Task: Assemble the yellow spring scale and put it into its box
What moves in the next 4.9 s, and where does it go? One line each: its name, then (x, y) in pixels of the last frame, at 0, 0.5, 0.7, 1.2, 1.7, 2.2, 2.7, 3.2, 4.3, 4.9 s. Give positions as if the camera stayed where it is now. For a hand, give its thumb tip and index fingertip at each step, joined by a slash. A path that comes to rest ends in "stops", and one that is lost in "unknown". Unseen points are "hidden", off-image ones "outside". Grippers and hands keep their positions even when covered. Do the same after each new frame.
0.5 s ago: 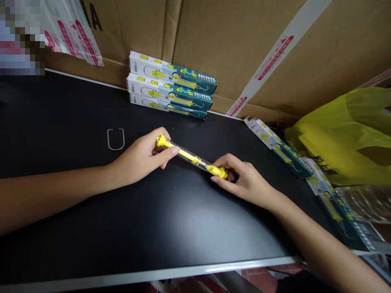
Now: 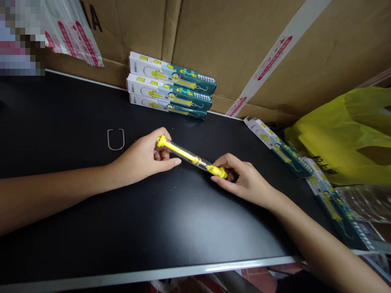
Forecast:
yellow spring scale: (191, 157) (191, 158) (191, 158) (191, 157) (191, 152) (192, 149) (197, 158) (190, 159) (192, 143) (187, 145)
U-shaped metal wire handle: (116, 140) (116, 140) (116, 140) (116, 140) (116, 140) (116, 140) (116, 140) (116, 140) (236, 109) (219, 170)
left hand: (180, 163)/(169, 150) (179, 164)/(169, 150) (179, 164)/(169, 150) (181, 163)/(169, 149) (175, 140)/(166, 147) (173, 138)/(163, 148) (179, 150)/(172, 169) (179, 152)/(173, 169) (175, 137)/(177, 155) (176, 150)/(180, 160)
right hand: (212, 179)/(214, 172) (212, 179)/(215, 172) (213, 179)/(215, 172) (211, 178)/(213, 172) (218, 173)/(225, 161) (234, 158)/(233, 155) (228, 165)/(232, 158) (175, 132)/(178, 134) (254, 104)/(264, 108) (216, 153)/(217, 153)

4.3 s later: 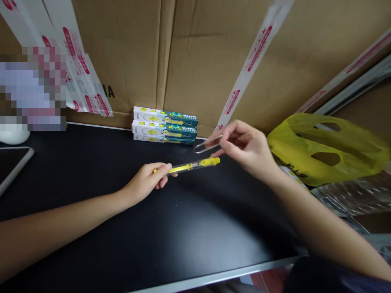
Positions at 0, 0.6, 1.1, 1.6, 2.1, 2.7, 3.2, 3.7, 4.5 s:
yellow spring scale: (186, 167) (183, 169) (174, 194) (163, 202) (162, 206) (162, 200) (160, 205) (158, 210) (160, 208)
U-shaped metal wire handle: (209, 145) (210, 185) (209, 185) (194, 180) (196, 181) (190, 186) (195, 182) (191, 187) (192, 177)
left hand: (174, 164)/(176, 178) (175, 174)/(179, 181) (185, 185)/(186, 186) (183, 182)/(179, 188) (183, 183)/(179, 190) (179, 178)/(176, 185) (182, 183)/(178, 189) (186, 189)/(179, 192) (184, 178)/(178, 188)
right hand: (218, 142)/(225, 143) (205, 173)/(206, 173) (207, 182)/(207, 181) (191, 179)/(192, 177) (193, 178)/(193, 178) (189, 183)/(189, 183) (192, 178)/(191, 180) (188, 183)/(188, 187) (185, 176)/(193, 173)

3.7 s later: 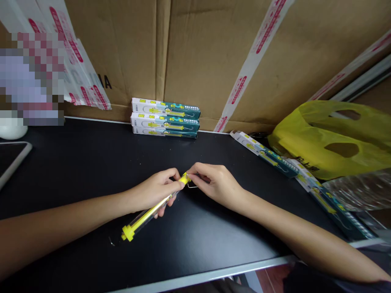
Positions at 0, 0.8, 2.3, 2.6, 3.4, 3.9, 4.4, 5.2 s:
yellow spring scale: (159, 205) (161, 203) (161, 198) (160, 198) (161, 199) (165, 197) (175, 194) (188, 178)
U-shaped metal wire handle: (193, 181) (194, 171) (196, 166) (193, 163) (192, 163) (200, 173) (192, 182) (208, 169)
left hand: (188, 183)/(180, 187) (186, 172)/(180, 183) (181, 176)/(185, 184) (179, 172)/(188, 186) (180, 170)/(184, 186) (188, 178)/(182, 180) (190, 183)/(185, 190) (187, 178)/(186, 192)
right hand: (190, 177)/(190, 181) (187, 169)/(195, 167) (196, 179)/(198, 179) (199, 173)/(195, 187) (188, 175)/(188, 186) (207, 179)/(199, 181) (195, 170)/(192, 166) (215, 149)/(206, 152)

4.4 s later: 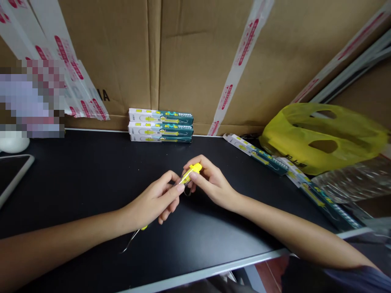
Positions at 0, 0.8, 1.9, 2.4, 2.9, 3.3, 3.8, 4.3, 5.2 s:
yellow spring scale: (172, 195) (183, 180) (208, 160) (175, 191) (163, 175) (153, 171) (163, 182) (168, 193) (164, 191)
U-shaped metal wire handle: (187, 184) (201, 171) (225, 145) (186, 181) (178, 168) (164, 164) (171, 179) (181, 191) (178, 190)
white and teal product box: (256, 154) (256, 154) (256, 154) (256, 154) (256, 153) (210, 179) (212, 182) (220, 195) (226, 184)
left hand: (185, 184)/(181, 192) (182, 180)/(183, 193) (188, 189)/(190, 177) (190, 186)/(190, 175) (177, 172)/(178, 170) (172, 167)/(166, 168) (184, 187)/(180, 169) (191, 202)/(178, 186) (183, 193)/(183, 183)
right hand: (189, 172)/(186, 169) (206, 152)/(198, 156) (230, 128)/(221, 134) (193, 173)/(182, 166) (237, 145)/(242, 142) (191, 186)/(188, 176) (198, 182)/(185, 170) (181, 213)/(175, 181) (194, 192)/(187, 177)

